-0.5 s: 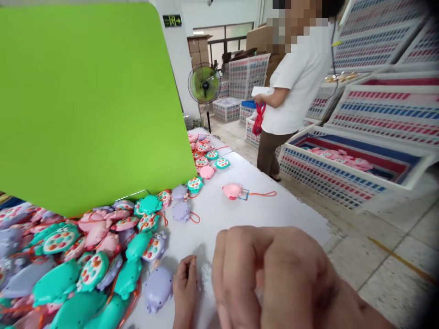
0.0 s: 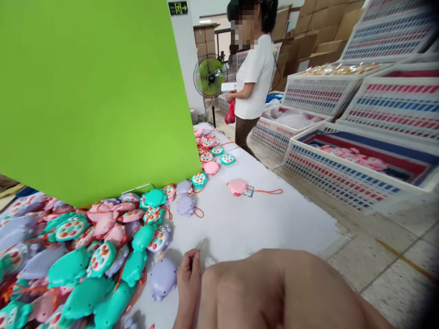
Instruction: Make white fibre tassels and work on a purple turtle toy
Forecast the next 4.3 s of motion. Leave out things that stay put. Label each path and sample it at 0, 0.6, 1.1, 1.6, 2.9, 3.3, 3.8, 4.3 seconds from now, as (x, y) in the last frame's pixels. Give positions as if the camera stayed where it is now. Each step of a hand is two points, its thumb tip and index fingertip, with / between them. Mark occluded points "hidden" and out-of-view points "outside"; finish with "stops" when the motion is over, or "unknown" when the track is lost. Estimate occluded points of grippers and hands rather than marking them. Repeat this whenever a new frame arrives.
white fibre bundle: (208, 262) (208, 262) (216, 279) (222, 262) (235, 257) stops

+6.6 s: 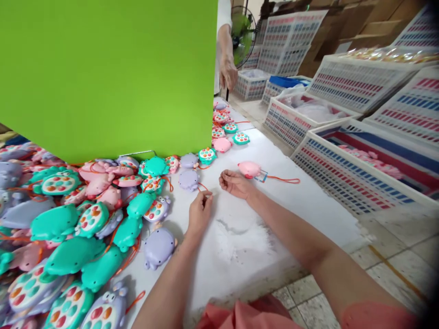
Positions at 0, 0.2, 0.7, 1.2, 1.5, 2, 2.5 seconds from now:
white fibre bundle: (241, 240) (241, 240) (258, 237) (244, 226) (242, 222) (240, 214) (235, 212)
left hand: (211, 196)/(212, 194) (211, 197)/(212, 194) (267, 272)/(248, 212) (234, 228)/(234, 228) (226, 228)/(232, 226) (244, 238)/(235, 222) (230, 223)/(229, 222)
right hand: (223, 177)/(225, 174) (224, 177)/(224, 175) (224, 176)/(224, 174) (229, 173)/(229, 171) (230, 172)/(230, 170) (230, 171)/(230, 170) (232, 169)/(232, 168)

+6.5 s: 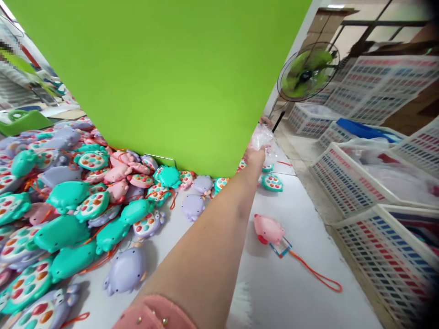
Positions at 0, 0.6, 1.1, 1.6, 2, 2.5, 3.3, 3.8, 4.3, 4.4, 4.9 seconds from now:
purple turtle toy: (126, 271) (126, 271) (126, 271) (126, 271) (126, 271) (117, 280) outside stops
clear plastic bag: (263, 144) (258, 157) (258, 157) (258, 157) hidden hidden hidden hidden hidden hidden hidden
left hand: (265, 149)/(250, 146) (245, 309)/(247, 262) outside/(206, 313) outside/(185, 322) outside (130, 291)/(133, 261) (149, 256)/(147, 252) (148, 254)/(154, 252) (156, 255)/(155, 247) (154, 256)/(154, 251) (132, 247)/(134, 249)

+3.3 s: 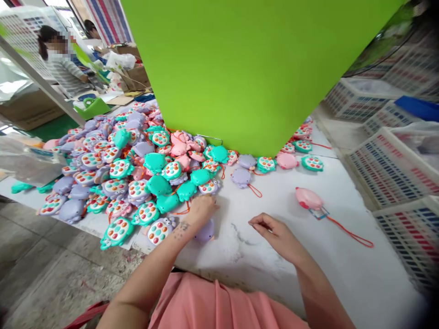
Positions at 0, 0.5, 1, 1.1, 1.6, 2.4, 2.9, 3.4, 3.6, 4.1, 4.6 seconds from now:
white fibre bundle: (246, 242) (246, 242) (246, 242) (246, 242) (246, 242) (246, 242) (246, 242) (261, 251) (260, 250) (255, 217) (256, 245)
thin white rubber band: hidden hidden hidden hidden hidden (243, 206) (259, 207) (320, 235) (320, 240) stops
left hand: (217, 207)/(213, 204) (214, 206)/(216, 206) (219, 207)/(216, 203) (217, 208)/(216, 205) (204, 200)/(203, 202) (244, 201)/(240, 205) (245, 203)/(240, 199) (250, 256)/(247, 242) (247, 241)/(248, 243) (254, 231)/(246, 227) (247, 244)/(244, 242)
right hand: (254, 225)/(251, 225) (262, 224)/(259, 224) (273, 224)/(271, 225) (272, 222)/(270, 224) (263, 209)/(256, 203) (246, 208)/(242, 206) (292, 216)/(283, 220) (320, 240)/(312, 218) (313, 242)/(306, 220) (318, 240)/(307, 222) (319, 242)/(310, 226)

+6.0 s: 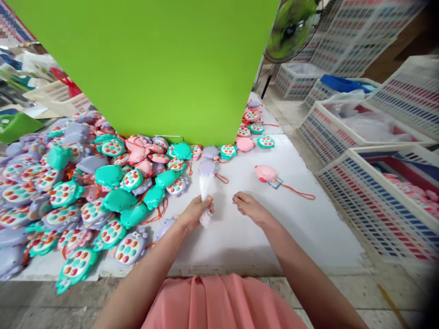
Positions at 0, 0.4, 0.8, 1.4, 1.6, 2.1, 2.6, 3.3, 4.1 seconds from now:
white fibre bundle: (205, 196) (214, 205) (212, 205) (217, 223) (216, 221) (212, 222) (215, 219) (225, 219) (221, 215)
thin white rubber band: (235, 199) (225, 209) (224, 211) (240, 195) (242, 190) (275, 183) (240, 205) (244, 198) (250, 197)
left hand: (215, 196)/(212, 204) (226, 204)/(225, 204) (223, 203)/(223, 204) (226, 224)/(223, 227) (225, 226)/(223, 229) (220, 222)/(219, 226) (224, 221)/(224, 223) (217, 228)/(221, 232) (221, 226)/(221, 230)
right hand: (232, 198)/(234, 203) (223, 205)/(223, 210) (225, 212)/(221, 209) (239, 190)/(235, 188) (236, 187)/(237, 192) (274, 179)/(273, 179) (229, 208)/(230, 209) (244, 198)/(233, 196) (246, 199)/(243, 201)

